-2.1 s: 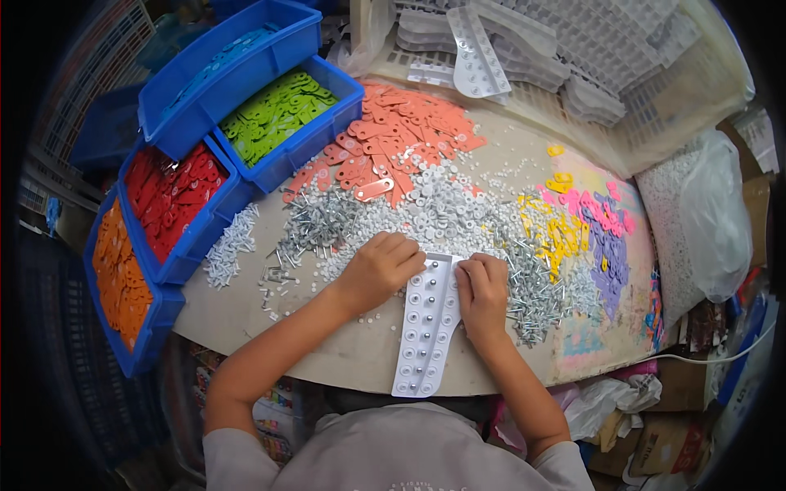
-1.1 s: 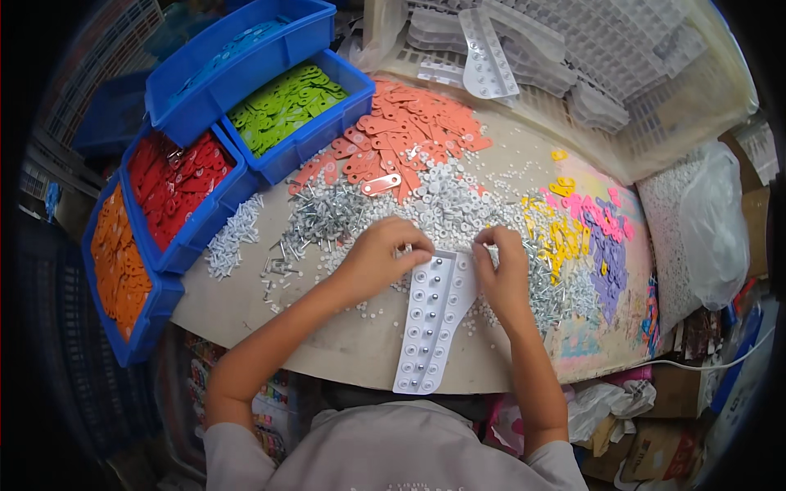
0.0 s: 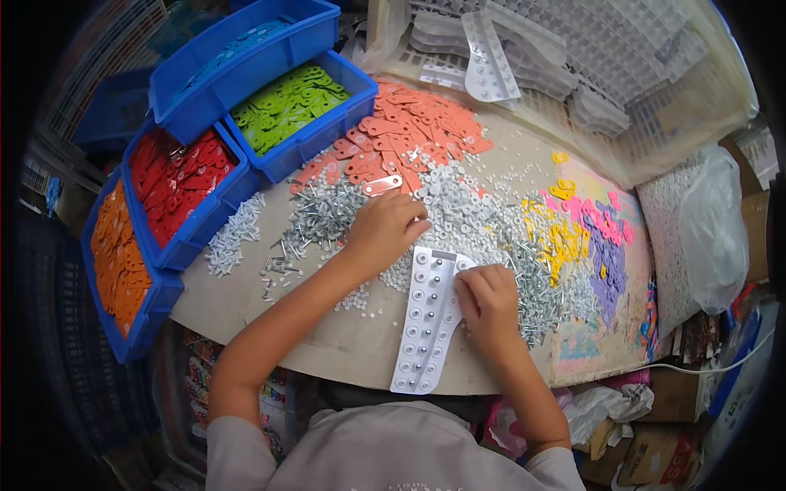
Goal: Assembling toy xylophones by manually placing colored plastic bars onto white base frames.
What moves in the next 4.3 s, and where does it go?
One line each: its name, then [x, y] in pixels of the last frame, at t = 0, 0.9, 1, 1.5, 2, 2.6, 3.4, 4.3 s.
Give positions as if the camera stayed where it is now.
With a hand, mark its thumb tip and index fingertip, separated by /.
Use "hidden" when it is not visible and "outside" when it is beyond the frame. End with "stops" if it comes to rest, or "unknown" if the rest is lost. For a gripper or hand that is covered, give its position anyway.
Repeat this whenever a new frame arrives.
left hand: [427, 228]/[418, 224] [416, 278]/[413, 271] [417, 289]/[415, 281] [424, 299]/[420, 291] [415, 311]/[416, 300] [419, 312]/[423, 292] [410, 210]/[410, 203] [418, 320]/[418, 314]
right hand: [465, 287]/[464, 278] [465, 274]/[467, 267] [466, 296]/[467, 290] [455, 304]/[459, 297] [452, 305]/[456, 299] [458, 294]/[462, 289] [432, 222]/[434, 216] [468, 300]/[472, 295]

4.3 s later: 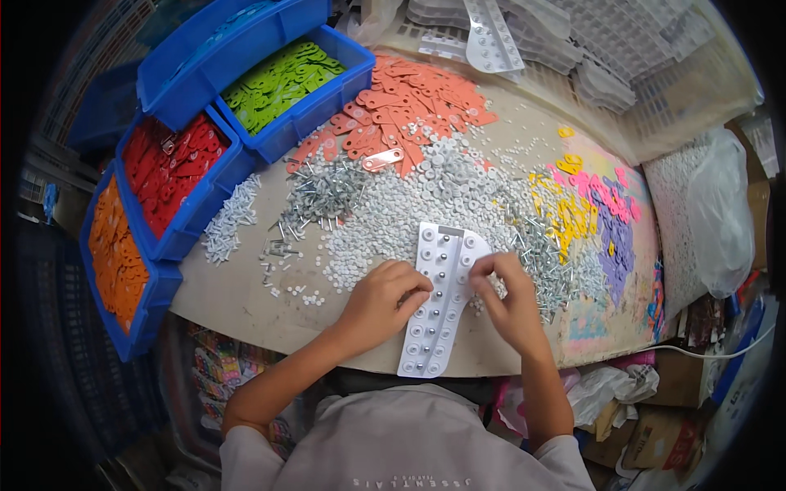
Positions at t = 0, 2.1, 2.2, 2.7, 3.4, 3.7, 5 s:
left hand: [425, 300]/[424, 293] [418, 320]/[421, 312] [420, 320]/[421, 313] [420, 317]/[417, 312] [457, 210]/[460, 210] [454, 207]/[457, 204] [417, 330]/[414, 323]
right hand: [477, 278]/[480, 273] [464, 319]/[463, 310] [458, 322]/[457, 315] [452, 318]/[456, 313] [488, 214]/[490, 207] [476, 209]/[475, 201] [444, 336]/[448, 328]

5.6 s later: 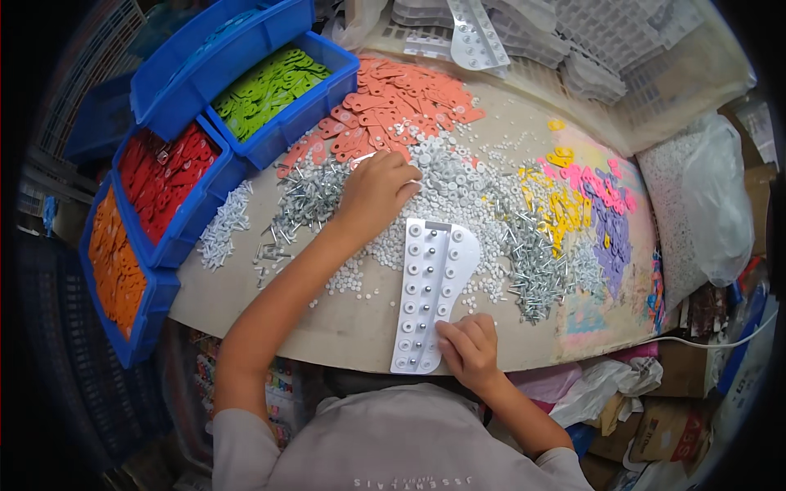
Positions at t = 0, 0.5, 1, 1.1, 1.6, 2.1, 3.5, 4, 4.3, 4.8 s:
left hand: [416, 190]/[413, 182] [410, 190]/[408, 185] [403, 325]/[404, 319] [400, 338]/[401, 332] [407, 349]/[409, 343] [404, 347]/[404, 341] [412, 283]/[415, 273] [403, 365]/[404, 361] [404, 363]/[406, 355] [363, 330]/[360, 327]
right hand: [442, 336]/[443, 326] [486, 207]/[488, 204] [488, 209]/[495, 210] [489, 232]/[496, 233] [438, 352]/[439, 345] [435, 348]/[436, 340] [479, 229]/[484, 224] [436, 366]/[436, 361] [434, 363]/[437, 358] [464, 342]/[464, 341]

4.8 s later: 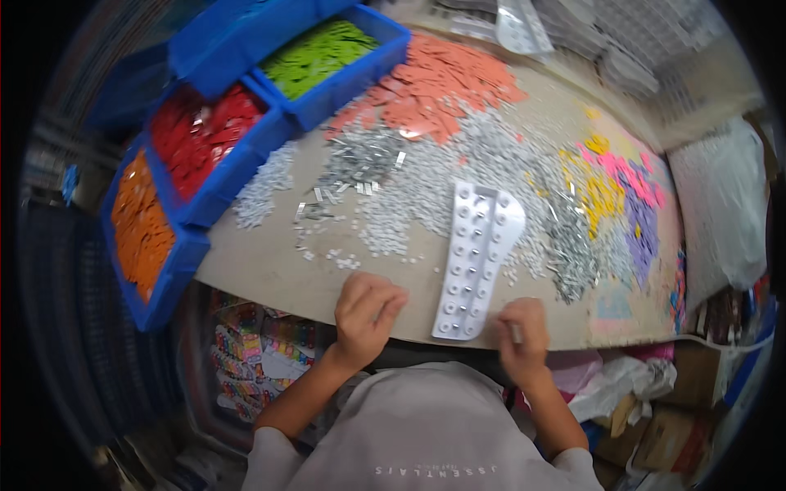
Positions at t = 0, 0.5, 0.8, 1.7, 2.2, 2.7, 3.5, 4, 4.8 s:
red xylophone bar: hidden hidden hidden [308, 179] [523, 240] [489, 220] stops
orange xylophone bar: hidden hidden hidden hidden [257, 215] [410, 203] [487, 200] stops
left hand: [406, 299]/[405, 294] [401, 277]/[399, 263] [401, 276]/[397, 265] [156, 263]/[152, 261] [263, 229]/[274, 220] [405, 206]/[407, 207] [475, 196]/[471, 190] [451, 147]/[446, 110] [254, 58]/[257, 62]
right hand: [503, 318]/[505, 316] [339, 174]/[328, 166] [244, 132]/[244, 124] [329, 177]/[333, 177] [521, 237]/[524, 212] [494, 222]/[500, 219] [481, 223]/[518, 179] [485, 224]/[518, 180] [365, 61]/[377, 48]

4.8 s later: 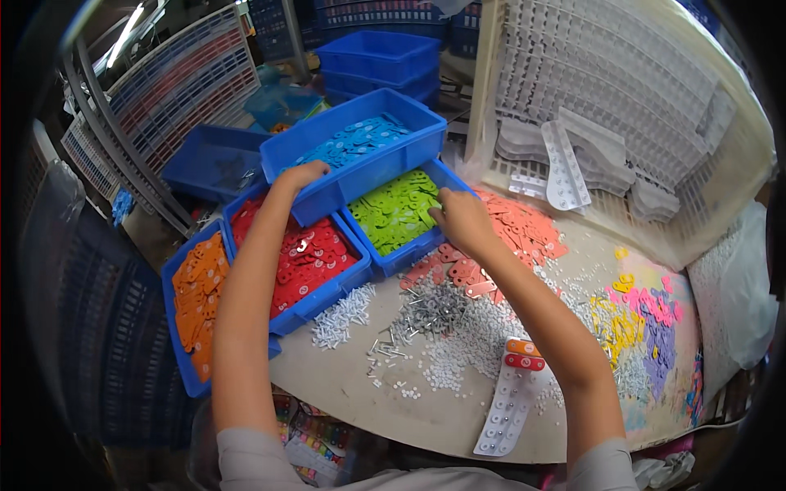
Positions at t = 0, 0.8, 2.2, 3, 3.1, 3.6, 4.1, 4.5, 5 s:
blue xylophone bar: hidden [325, 160] [507, 366] [522, 376] stops
green xylophone bar: hidden [418, 201] [512, 393] [514, 390] stops
salmon xylophone bar: hidden hidden hidden hidden hidden hidden hidden [519, 368] [503, 386]
left hand: [327, 182]/[327, 184] [325, 144]/[327, 148] [484, 360]/[478, 357] [504, 373]/[499, 366] [505, 373]/[501, 365] [470, 290]/[467, 281] [470, 272]/[464, 272] [512, 367]/[510, 366] [502, 394]/[499, 393]
right hand: [431, 215]/[442, 203] [416, 184]/[415, 191] [514, 393]/[517, 388] [508, 391]/[541, 371] [509, 392]/[541, 372] [518, 387]/[536, 374] [609, 344]/[611, 340] [613, 333]/[619, 332] [619, 335]/[622, 334]

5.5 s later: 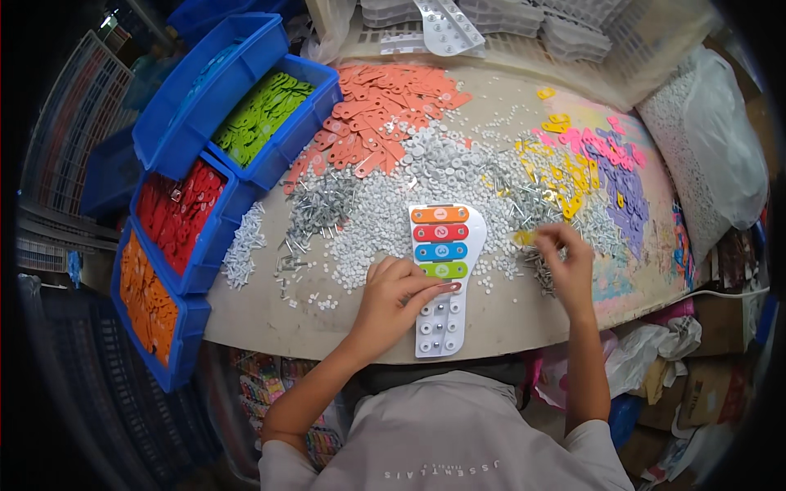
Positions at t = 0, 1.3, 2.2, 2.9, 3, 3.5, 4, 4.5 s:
yellow xylophone bar: [528, 238] [444, 309] stops
purple xylophone bar: hidden hidden hidden [459, 326] [451, 333] [439, 345] stops
left hand: [439, 295]/[436, 289] [429, 306]/[412, 268] [366, 300]/[371, 303] [427, 333]/[411, 299] [432, 339]/[417, 306] [422, 342]/[408, 320] stops
right hand: [542, 239]/[544, 236] [483, 301]/[491, 292] [598, 180]/[604, 182] [483, 331]/[477, 332] [469, 343]/[465, 343] [453, 347]/[457, 337] stops

